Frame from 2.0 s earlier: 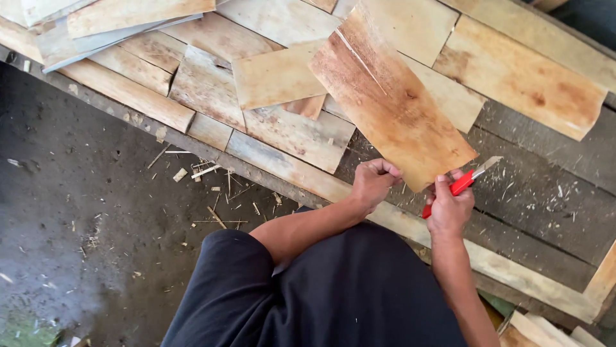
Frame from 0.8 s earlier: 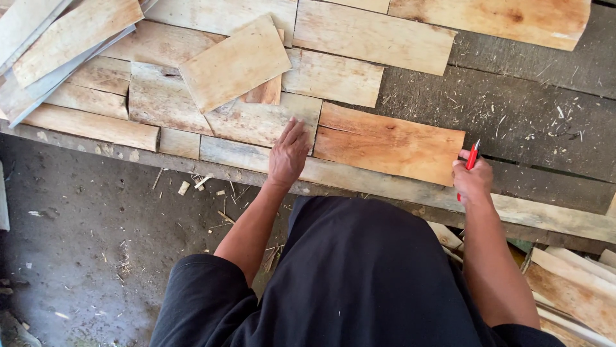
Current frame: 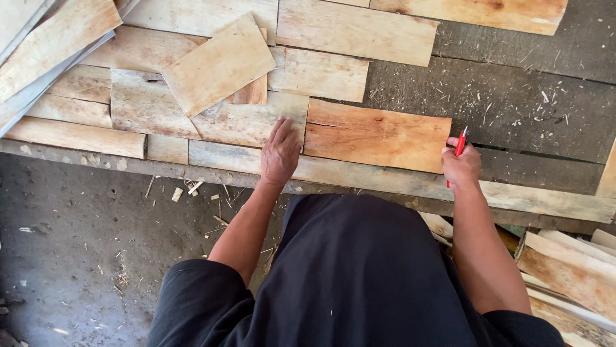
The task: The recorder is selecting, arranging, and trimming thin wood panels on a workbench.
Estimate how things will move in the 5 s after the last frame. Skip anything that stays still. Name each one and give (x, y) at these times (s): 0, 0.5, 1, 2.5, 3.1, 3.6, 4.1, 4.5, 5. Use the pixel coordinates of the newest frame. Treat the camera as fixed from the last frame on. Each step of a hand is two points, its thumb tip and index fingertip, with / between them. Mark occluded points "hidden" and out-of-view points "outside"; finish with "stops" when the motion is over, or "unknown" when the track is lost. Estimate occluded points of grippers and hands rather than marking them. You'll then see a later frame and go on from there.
red utility knife: (460, 147) (458, 146) (455, 147) (458, 147) (459, 145) (453, 143) (452, 142) (451, 140) (373, 136)
right hand: (444, 149)/(448, 141) (444, 146)/(449, 139) (440, 148)/(446, 140) (440, 148)/(446, 140) (439, 147)/(446, 140) (436, 146)/(440, 140) (436, 146)/(441, 140) (441, 142)/(445, 137) (371, 148)/(373, 120)

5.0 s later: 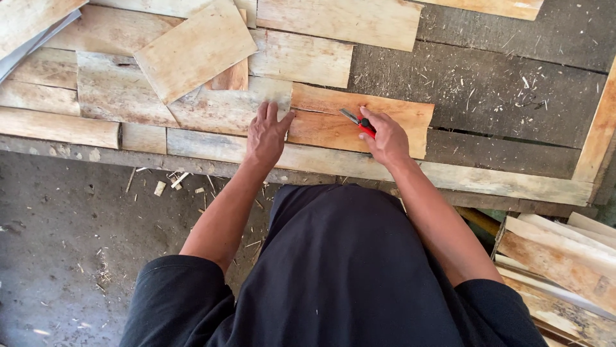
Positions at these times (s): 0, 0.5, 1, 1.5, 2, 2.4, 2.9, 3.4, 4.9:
red utility knife: (362, 125) (362, 126) (365, 125) (362, 125) (362, 125) (365, 121) (364, 120) (390, 122) (473, 148)
left hand: (281, 125)/(292, 111) (278, 121)/(288, 106) (308, 127)/(303, 102) (335, 122)/(313, 96) (334, 118)/(308, 95) (335, 119)/(309, 95) (335, 119)/(309, 95) (334, 117)/(309, 95) (226, 80)/(215, 77)
right hand: (360, 138)/(362, 109) (361, 137)/(360, 110) (363, 136)/(364, 108) (358, 137)/(358, 109) (356, 140)/(357, 107) (358, 134)/(363, 110) (359, 134)/(363, 108) (380, 130)/(390, 114) (457, 145)/(470, 141)

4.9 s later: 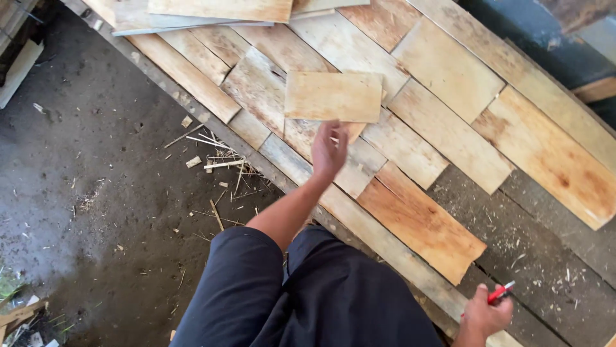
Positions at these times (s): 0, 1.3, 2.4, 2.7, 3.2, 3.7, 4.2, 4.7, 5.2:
red utility knife: (495, 295) (486, 277) (464, 304) (516, 338) outside outside outside (585, 344) (520, 299)
yellowish wood strip with splintered end: (221, 8) (241, 41) (463, 182) (478, 234) (474, 281) (462, 283) (522, 307) (555, 298) (533, 263)
left hand: (346, 130)/(339, 123) (299, 81)/(292, 84) (430, 281)/(434, 273) (443, 224)/(441, 211) (420, 199)/(414, 185) (406, 198)/(398, 206) (420, 237)/(414, 243) (446, 278)/(446, 270) (426, 217)/(425, 219)
right hand: (482, 284)/(494, 288) (470, 269)/(483, 270) (445, 287)/(450, 286) (504, 321)/(511, 324) (516, 346)/(527, 340) (521, 344)/(522, 338) (521, 329)/(525, 327) (572, 327)/(580, 323) (526, 281)/(534, 282)

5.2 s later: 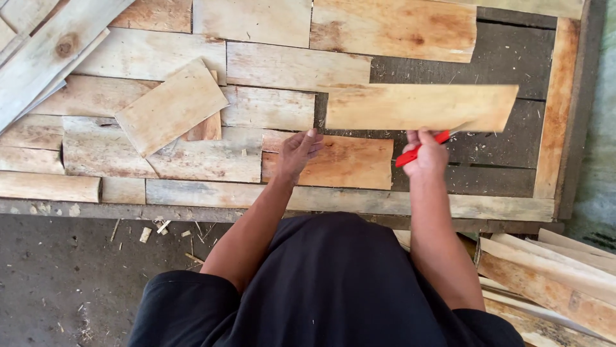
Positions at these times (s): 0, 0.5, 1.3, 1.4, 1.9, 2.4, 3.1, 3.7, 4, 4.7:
red utility knife: (430, 144) (402, 150) (399, 147) (399, 148) (387, 161) (382, 163) (404, 178) (395, 167) (373, 152) (447, 193)
yellowish wood strip with splintered end: (420, 107) (390, 120) (326, 104) (282, 94) (180, 111) (164, 129) stops
long pale wood strip with knot: (50, 62) (50, 62) (50, 62) (50, 62) (50, 62) (50, 62) (26, 96) (15, 95) (143, 113) (317, 202)
left hand: (311, 131)/(319, 133) (303, 135)/(303, 124) (261, 156)/(257, 151) (230, 160)/(225, 157) (121, 158)/(114, 152) (79, 147)/(66, 153) (118, 39)/outside (114, 33)/outside (246, 68)/(220, 19) (359, 207)/(343, 161)
right hand: (425, 126)/(432, 122) (395, 137)/(396, 136) (386, 135)/(387, 128) (387, 137)/(387, 130) (379, 147)/(378, 143) (374, 146)/(372, 142) (390, 171)/(392, 163) (386, 157)/(384, 151) (369, 135)/(362, 134) (446, 173)/(442, 172)

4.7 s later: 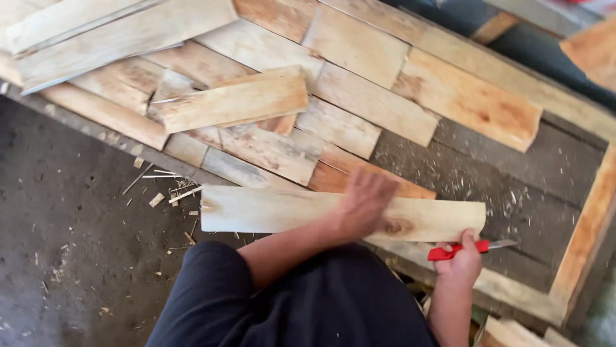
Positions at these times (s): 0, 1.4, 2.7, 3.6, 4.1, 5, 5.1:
red utility knife: (468, 249) (473, 224) (434, 202) (384, 192) (383, 192) stops
long pale wood strip with knot: (342, 214) (483, 200) (421, 168) (195, 93) (184, 100) stops
long cream wood strip with wavy edge: (130, 40) (130, 40) (130, 40) (130, 40) (130, 40) (92, 32) (93, 30)
left hand: (395, 227)/(397, 180) (344, 176)/(348, 162) (368, 183)/(374, 179) (152, 111)/(156, 107) (148, 104)/(155, 112) (171, 18)/(169, 26) (169, 24)/(160, 35)
right hand: (472, 230)/(469, 228) (483, 209)/(480, 210) (431, 184)/(429, 182) (381, 175)/(379, 172) (380, 174)/(379, 171) stops

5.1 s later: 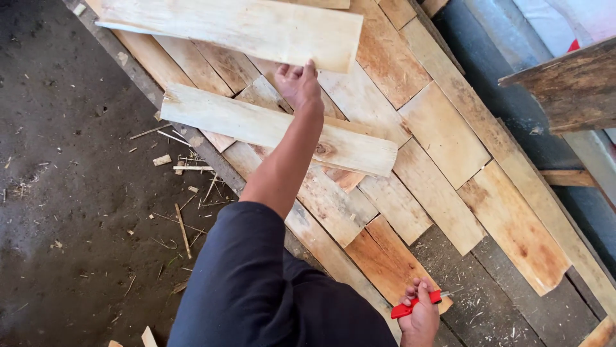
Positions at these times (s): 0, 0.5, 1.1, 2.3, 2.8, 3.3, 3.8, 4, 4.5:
red utility knife: (422, 303) (433, 308) outside (464, 346) (461, 343) (460, 342) outside outside outside
long cream wood strip with wavy edge: (231, 27) (347, 98) (500, 271) (496, 337) (492, 332) (488, 329) (487, 329) stops
left hand: (308, 60)/(292, 63) (339, 172)/(336, 160) (385, 294)/(395, 286) (406, 271)/(422, 265) (405, 270)/(419, 263) (405, 272)/(421, 269) stops
right hand: (425, 285)/(423, 279) (433, 290)/(436, 283) (472, 344)/(486, 327) (475, 335)/(474, 335) (473, 332)/(470, 333) (473, 331)/(469, 332) (474, 334)/(469, 336) (475, 337)/(467, 336) (471, 336)/(465, 333)

